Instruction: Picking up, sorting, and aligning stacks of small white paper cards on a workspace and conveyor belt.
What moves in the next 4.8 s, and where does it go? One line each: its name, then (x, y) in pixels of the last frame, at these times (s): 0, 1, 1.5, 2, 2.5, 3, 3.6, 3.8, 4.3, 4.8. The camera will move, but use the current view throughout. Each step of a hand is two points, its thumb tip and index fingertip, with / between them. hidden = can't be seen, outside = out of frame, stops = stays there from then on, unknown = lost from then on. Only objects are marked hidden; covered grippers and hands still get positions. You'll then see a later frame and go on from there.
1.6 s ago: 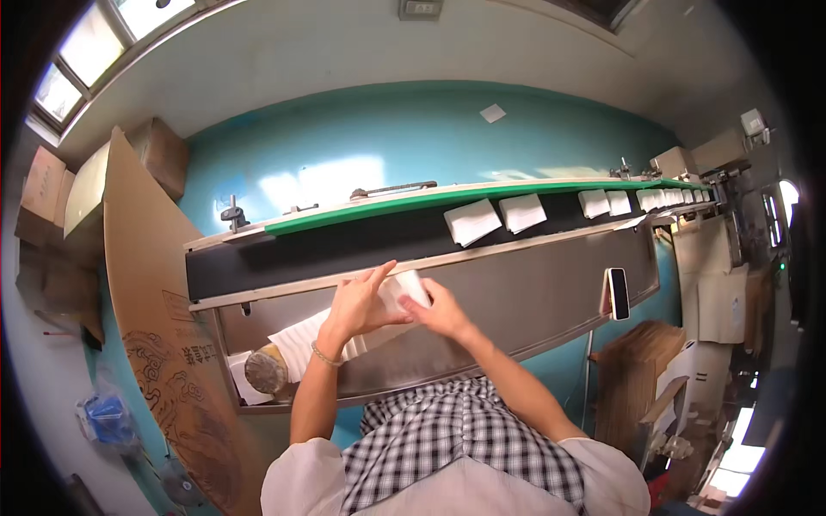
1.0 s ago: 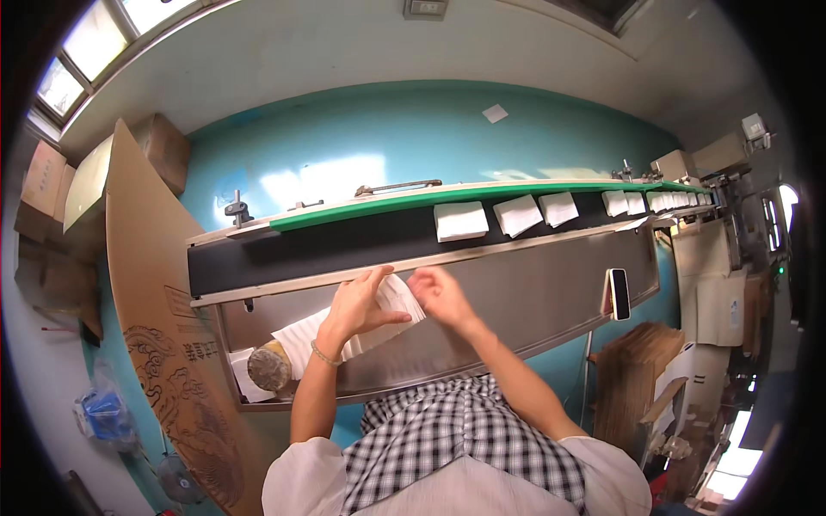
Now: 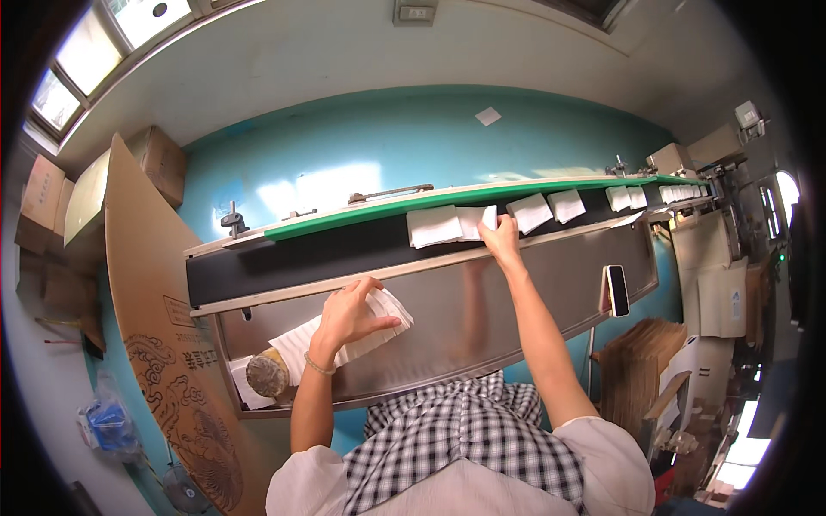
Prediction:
short row of folded white paper: (323, 335) (319, 337) (307, 338) (301, 337) (306, 333) (308, 335) (301, 334) (300, 336) (295, 337) (290, 337)
small white paper stack: hidden hidden (349, 307) (429, 243) (429, 243) (429, 243) (429, 243) (429, 243) (429, 243) hidden
small white paper stack: hidden hidden hidden (312, 321) (367, 258) stops
small white paper stack: hidden hidden hidden hidden hidden (380, 239) (427, 226) stops
small white paper stack: hidden hidden hidden hidden hidden hidden hidden hidden (329, 302) (374, 233)
left hand: (395, 323)/(375, 290) (394, 321)/(374, 289) (374, 329)/(359, 288) (368, 331)/(351, 283) (364, 330)/(345, 286) (355, 332)/(336, 289) (341, 332)/(322, 292) (337, 334)/(317, 290) (328, 335)/(308, 293) (321, 338)/(299, 292)
right hand: (474, 223)/(487, 223) (449, 229)/(464, 213) (381, 303)/(383, 297) (362, 298)/(366, 293) (374, 281)/(378, 278) (385, 258)/(382, 263) (370, 262)/(368, 265) (340, 289)/(345, 287) (329, 303)/(333, 299) (322, 299)/(328, 294)

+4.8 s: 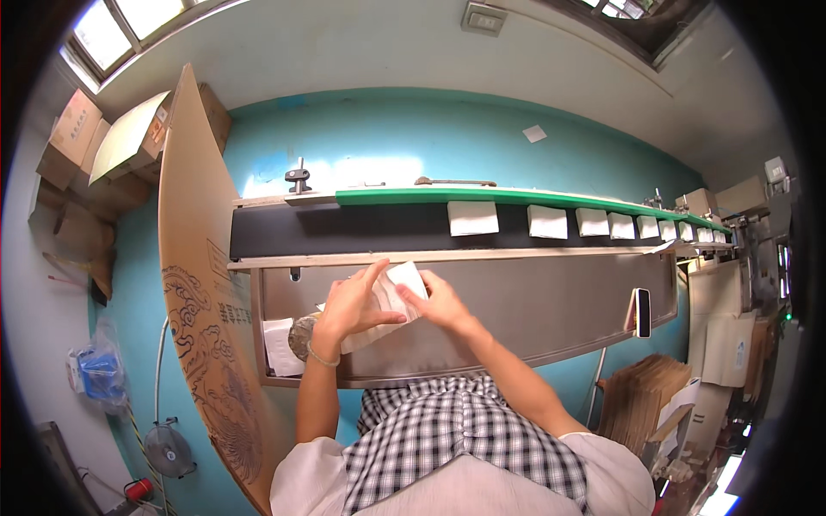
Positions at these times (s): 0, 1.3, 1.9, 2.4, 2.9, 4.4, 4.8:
short row of folded white paper: (368, 312) (352, 308) (373, 317) (381, 307) (372, 301) (378, 297) (383, 295)
small white paper stack: hidden hidden hidden hidden (431, 241) (615, 221) (615, 221)
left hand: (403, 318)/(386, 265) (385, 351)/(367, 331) (394, 343)/(347, 318) (392, 320)/(346, 287) (394, 315)/(344, 281) (395, 311)/(362, 283) (398, 308)/(367, 283)
right hand: (407, 277)/(409, 273) (378, 280)/(384, 274) (398, 311)/(398, 295) (402, 278)/(404, 277) (428, 252)/(421, 255) (421, 281)/(418, 275) (403, 291)/(401, 296)

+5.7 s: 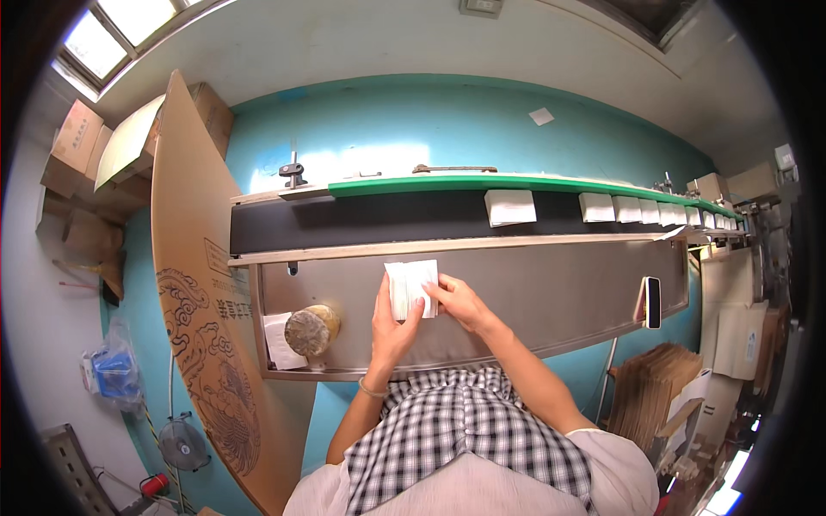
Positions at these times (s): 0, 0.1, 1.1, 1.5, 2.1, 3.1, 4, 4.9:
small white paper stack: (423, 286) (438, 270) (547, 206) hidden hidden hidden hidden hidden
small white paper stack: hidden hidden (489, 205) (477, 297) (487, 305) hidden hidden hidden
left hand: (417, 300)/(391, 273) (420, 301)/(392, 273) (430, 319)/(415, 297) (468, 309)/(458, 273) (478, 318)/(473, 277) (436, 408)/(421, 406) outside outside
right hand: (422, 284)/(419, 283) (440, 274)/(437, 275) (486, 206)/(508, 196) (491, 302)/(495, 283) (510, 311)/(503, 292) (529, 204)/(527, 196) (391, 503)/(389, 504) outside

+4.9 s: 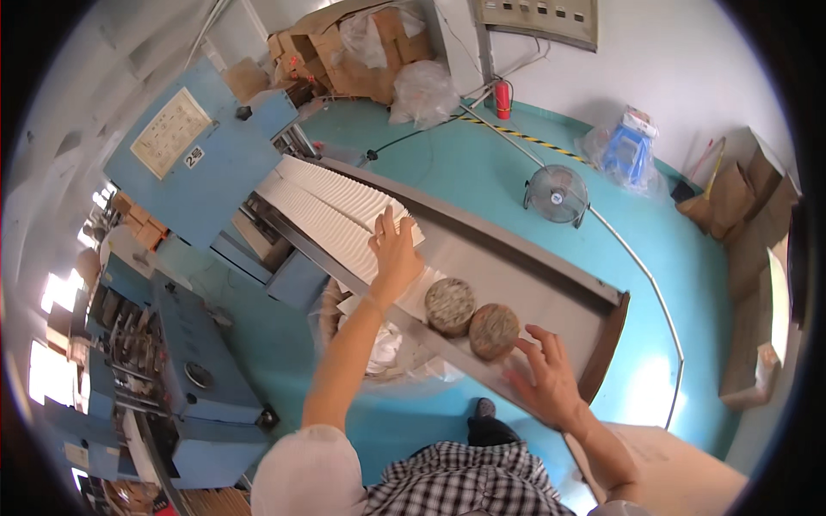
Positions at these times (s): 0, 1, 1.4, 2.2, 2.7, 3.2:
long row of folded white paper: (361, 255) (361, 255) (361, 255) (397, 268) stops
grey cylindrical weight: (449, 306) (449, 306) (458, 312) (525, 274) stops
left hand: (415, 248)/(411, 220) (390, 235)/(398, 220) (440, 343)/(444, 293) (376, 272)/(336, 259) (336, 222)/(311, 228) (336, 224)/(314, 229)
right hand: (514, 372)/(521, 342) (466, 286)/(477, 251) (458, 350)/(454, 292) (455, 339)/(476, 292) (444, 336)/(470, 299) (444, 328)/(468, 291)

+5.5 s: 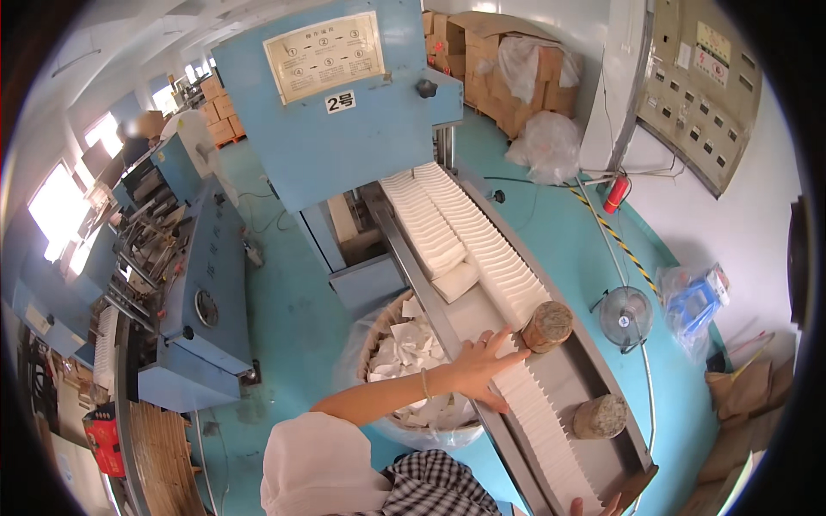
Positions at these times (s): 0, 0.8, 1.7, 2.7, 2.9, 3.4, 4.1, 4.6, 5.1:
long row of folded white paper: (538, 426) (544, 436) outside hidden hidden hidden hidden hidden hidden
left hand: (501, 408)/(522, 353) (505, 417)/(536, 379) outside unknown
right hand: (578, 506)/(611, 491) (534, 490)/(576, 478) unknown

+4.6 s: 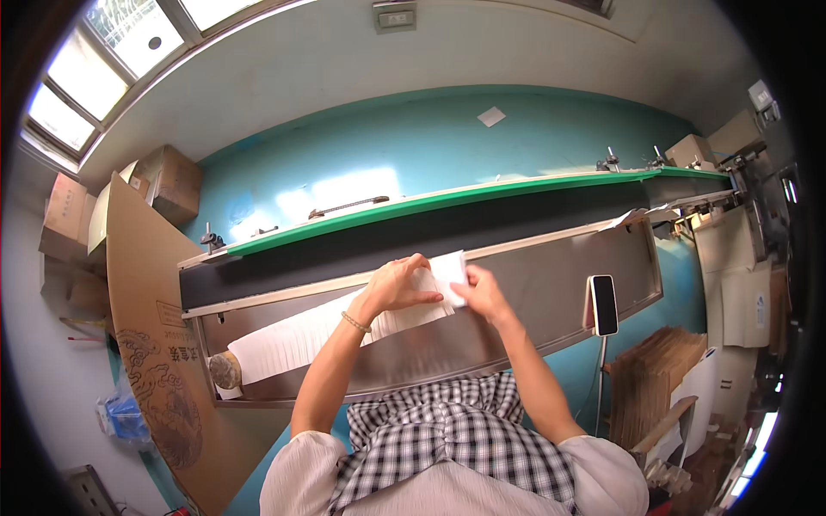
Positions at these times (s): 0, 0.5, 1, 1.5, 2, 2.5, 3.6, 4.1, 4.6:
small white paper stack: (449, 277) (491, 221) (449, 274) (499, 221) (490, 258) (479, 268) (547, 201) stops
small white paper stack: hidden hidden hidden hidden hidden hidden (435, 279) (432, 282) (466, 221)
left hand: (440, 298)/(426, 267) (441, 297)/(424, 266) (441, 297)/(422, 267) (440, 297)/(421, 269) (440, 282)/(422, 274) (454, 289)/(447, 253) (430, 312)/(427, 251) (423, 310)/(420, 258) (422, 311)/(417, 264)
right hand: (452, 277)/(451, 276) (487, 223)/(485, 232) (478, 277)/(472, 266) (499, 227)/(492, 229) (488, 280)/(501, 277) (480, 279)/(487, 267) (427, 282)/(437, 272) (432, 272)/(434, 270) (445, 259)/(447, 257)

